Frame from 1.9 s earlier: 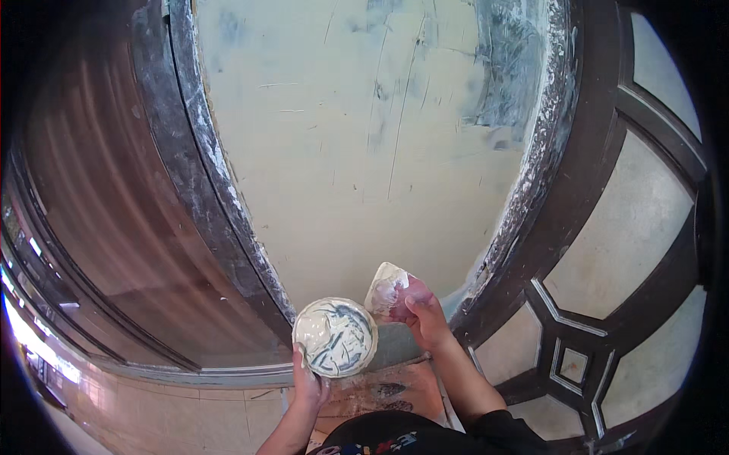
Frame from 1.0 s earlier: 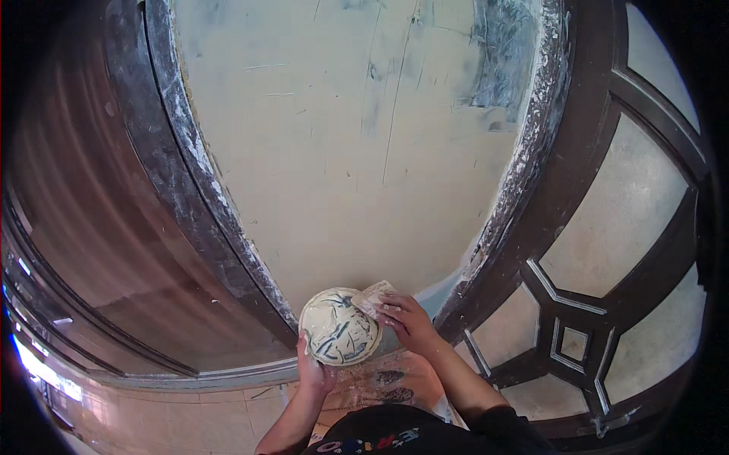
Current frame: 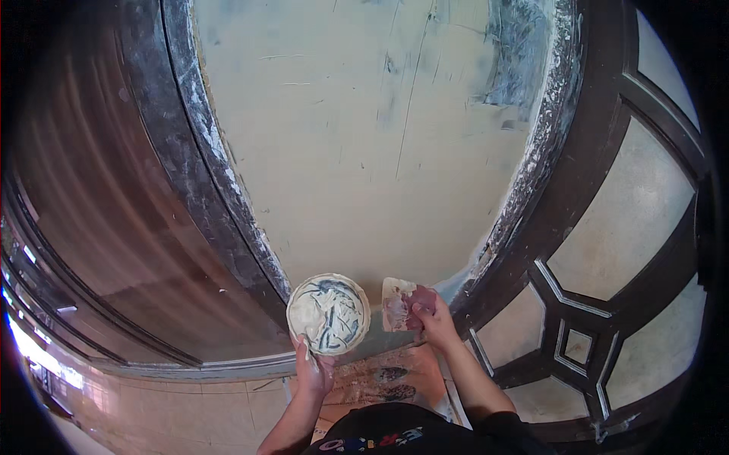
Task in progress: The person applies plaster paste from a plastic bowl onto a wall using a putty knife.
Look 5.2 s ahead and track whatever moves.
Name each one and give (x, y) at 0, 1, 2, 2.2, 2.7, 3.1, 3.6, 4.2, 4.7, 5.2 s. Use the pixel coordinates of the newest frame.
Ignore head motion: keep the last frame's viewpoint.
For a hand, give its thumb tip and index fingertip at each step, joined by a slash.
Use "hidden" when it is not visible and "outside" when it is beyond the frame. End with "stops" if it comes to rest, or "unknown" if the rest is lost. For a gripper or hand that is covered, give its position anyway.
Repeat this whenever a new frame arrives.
round plastic bowl of plaster: (328, 314) (349, 316) (396, 300) (403, 299) (410, 303) (408, 310) (402, 318) (400, 330) (392, 330) (385, 320)
pink plastic putty knife: (407, 306) (403, 309) (439, 286) (445, 284) (451, 287) (447, 292) (438, 300) (431, 307) (495, 176) outside
left hand: (299, 334)/(306, 317) (334, 352)/(316, 330) (388, 330)/(380, 308) (393, 332)/(388, 308) (398, 332)/(391, 311) (395, 339)/(387, 320) (388, 347)/(379, 327) (382, 349)/(378, 329) (370, 347)/(372, 334) (350, 332)/(360, 330)
right hand: (412, 305)/(413, 292) (412, 302)/(410, 285) (445, 286)/(443, 269) (450, 284)/(448, 269) (457, 285)/(453, 270) (455, 293)/(450, 278) (446, 305)/(440, 290) (439, 306)/(432, 291) (506, 195)/(503, 177) (524, 19)/outside

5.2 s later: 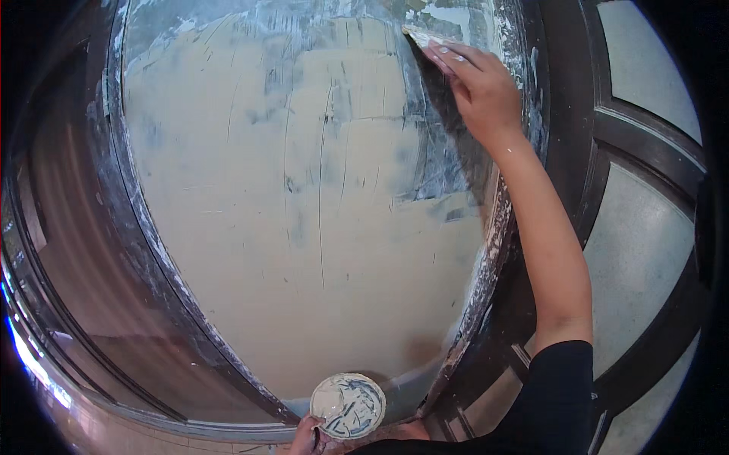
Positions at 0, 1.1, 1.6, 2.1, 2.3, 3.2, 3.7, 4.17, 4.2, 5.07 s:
round plastic bowl of plaster: (347, 406) (348, 410) (364, 409) (360, 410) (366, 405) (348, 418) (349, 428) (342, 429) (344, 430) (319, 431)
pink plastic putty knife: (435, 48) (437, 85) (454, 131) (427, 103) (432, 162) (437, 99) (423, 159) (405, 129) (413, 152) (401, 184)
left hand: (311, 414)/(323, 413) (319, 416)/(328, 414) (333, 418)/(341, 408) (331, 418)/(338, 408) (335, 414)/(344, 405) (322, 426)/(330, 417) (323, 436)/(330, 426) (314, 437)/(322, 428) (313, 437)/(322, 429) (289, 436)/(297, 432)
right hand: (454, 80)/(435, 54) (441, 115)/(425, 89) (467, 161)/(450, 135) (430, 136)/(411, 108) (436, 189)/(418, 165) (459, 117)/(441, 96) (443, 174)/(426, 153) (405, 155)/(390, 130) (411, 173)/(397, 148) (410, 205)/(392, 187)

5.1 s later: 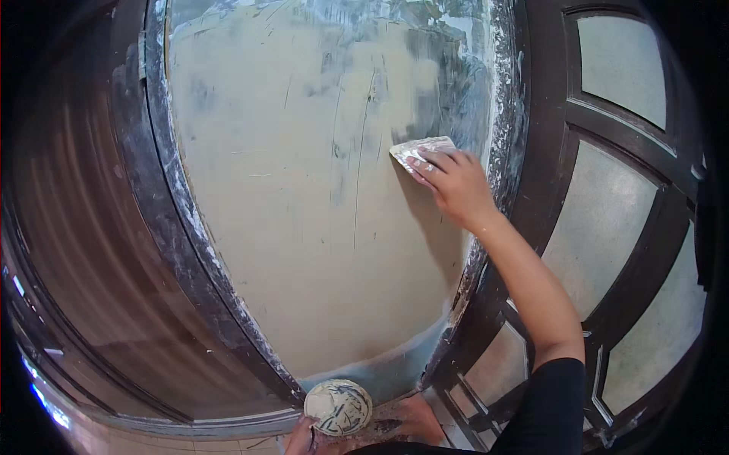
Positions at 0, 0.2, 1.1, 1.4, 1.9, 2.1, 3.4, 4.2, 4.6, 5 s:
round plastic bowl of plaster: (338, 407) (345, 405) (352, 410) (343, 415) (333, 410) (323, 386) (346, 366) (336, 369) (325, 375) (328, 375)
pink plastic putty knife: (421, 157) (418, 61) (399, 97) (393, 229) (437, 233) (392, 323) (433, 285) (435, 197) (412, 146) (391, 148)
left hand: (310, 416)/(317, 412) (317, 414)/(323, 405) (327, 421)/(332, 410) (319, 425)/(324, 413) (309, 424)/(312, 411) (300, 407)/(299, 386) (324, 387)/(320, 369) (322, 394)/(315, 375) (312, 399)/(305, 382) (309, 397)/(306, 381)
right hand: (428, 174)/(415, 159) (431, 86)/(415, 70) (401, 125)/(388, 103) (393, 251)/(381, 235) (451, 238)/(452, 214) (407, 322)/(406, 303) (454, 300)/(444, 292) (447, 198)/(451, 185) (429, 147)/(429, 138) (399, 142)/(409, 127)

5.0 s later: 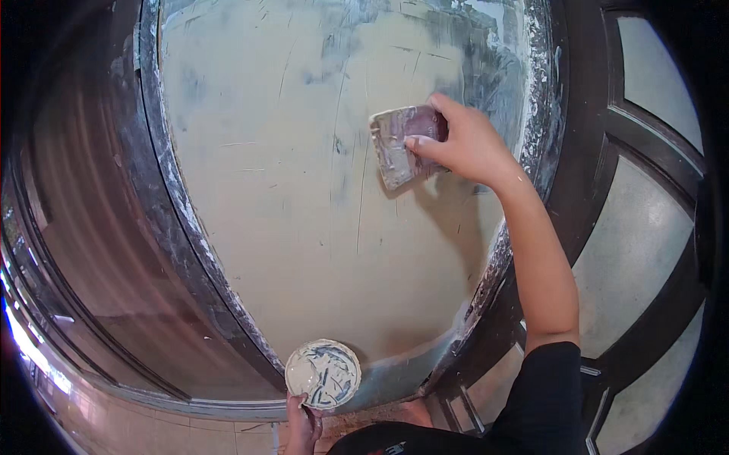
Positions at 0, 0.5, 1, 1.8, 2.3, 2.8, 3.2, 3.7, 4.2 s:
round plastic bowl of plaster: (322, 374) (320, 375) (326, 380) (325, 378) (317, 374) (320, 352) (336, 347) (366, 349) (347, 353)
pink plastic putty knife: (407, 143) (468, 95) (397, 116) (407, 35) (423, 247) (394, 327) (386, 321) (392, 306) (382, 153)
left hand: (300, 393)/(300, 376) (299, 395)/(300, 377) (304, 397)/(306, 380) (305, 398)/(304, 378) (295, 393)/(297, 376) (302, 384)/(297, 355) (338, 385)/(315, 354) (360, 378)/(341, 353) (339, 383)/(322, 357)
right hand: (415, 137)/(429, 121) (461, 95)/(487, 88) (408, 108)/(417, 82) (413, 25)/(430, 1) (426, 240)/(444, 222) (410, 340)/(413, 325) (397, 351)/(383, 342) (416, 319)/(408, 305) (384, 142)/(412, 114)

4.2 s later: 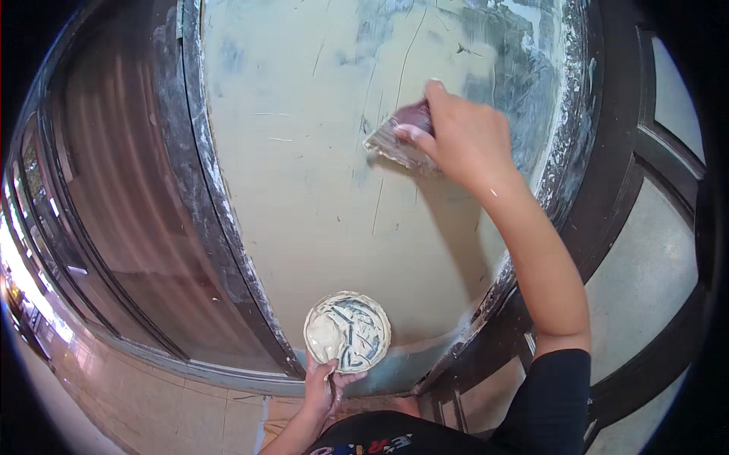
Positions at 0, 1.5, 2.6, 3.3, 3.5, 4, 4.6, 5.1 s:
round plastic bowl of plaster: (347, 332) (313, 349) (318, 358) (364, 350) (382, 361) (373, 374) (346, 337) (328, 335)
pink plastic putty knife: (407, 139) (395, 130) (528, 128) (404, 345) (411, 340) (426, 320) (400, 338) (366, 335)
left hand: (334, 360)/(323, 333) (291, 371)/(290, 345) (298, 378)/(296, 352) (343, 381)/(331, 348) (365, 392)/(361, 359) (356, 401)/(345, 368) (337, 373)/(317, 340) (321, 374)/(299, 336)
right hand: (410, 129)/(439, 105) (400, 118)/(424, 92) (533, 122)/(558, 130) (407, 327)/(405, 332) (413, 325)/(415, 330) (430, 310)/(439, 305) (410, 332)/(415, 311) (380, 336)/(392, 313)

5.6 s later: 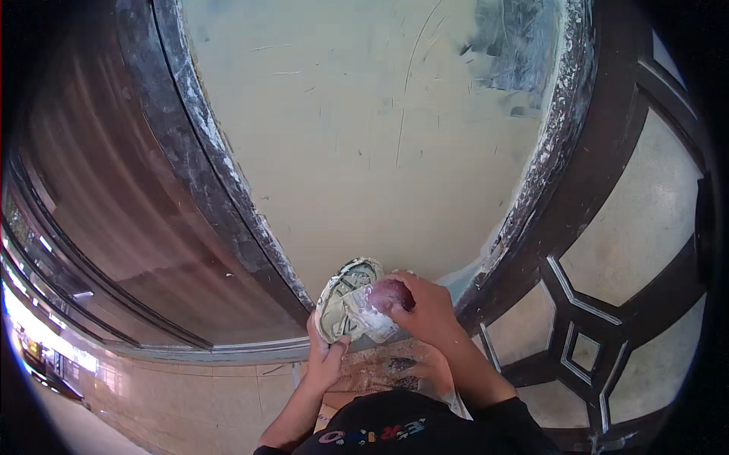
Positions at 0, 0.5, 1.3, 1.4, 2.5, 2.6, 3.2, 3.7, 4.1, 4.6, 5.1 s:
round plastic bowl of plaster: (346, 300) (349, 313) (368, 319) (373, 319) (386, 308) (379, 308) (388, 303) (387, 308) (396, 313) stops
pink plastic putty knife: (378, 307) (374, 315) (460, 257) (471, 248) (508, 81) (506, 95) (507, 68) (491, 87) (489, 103) (499, 101) (515, 84)
left hand: (344, 341)/(321, 305) (341, 347)/(325, 311) (356, 350)/(341, 316) (362, 349)/(348, 317) (377, 340)/(360, 311) (371, 340)/(354, 312) (377, 332)/(360, 302) (377, 336)/(363, 308) (385, 340)/(371, 313) stops
right hand: (391, 307)/(395, 275) (385, 315)/(387, 285) (469, 263)/(474, 255) (482, 257)/(486, 248) (506, 111)/(501, 87) (506, 119)/(502, 97) (510, 106)/(505, 80) (496, 110)/(488, 91) (501, 124)/(487, 103) (508, 128)/(496, 107) (520, 122)/(508, 97)

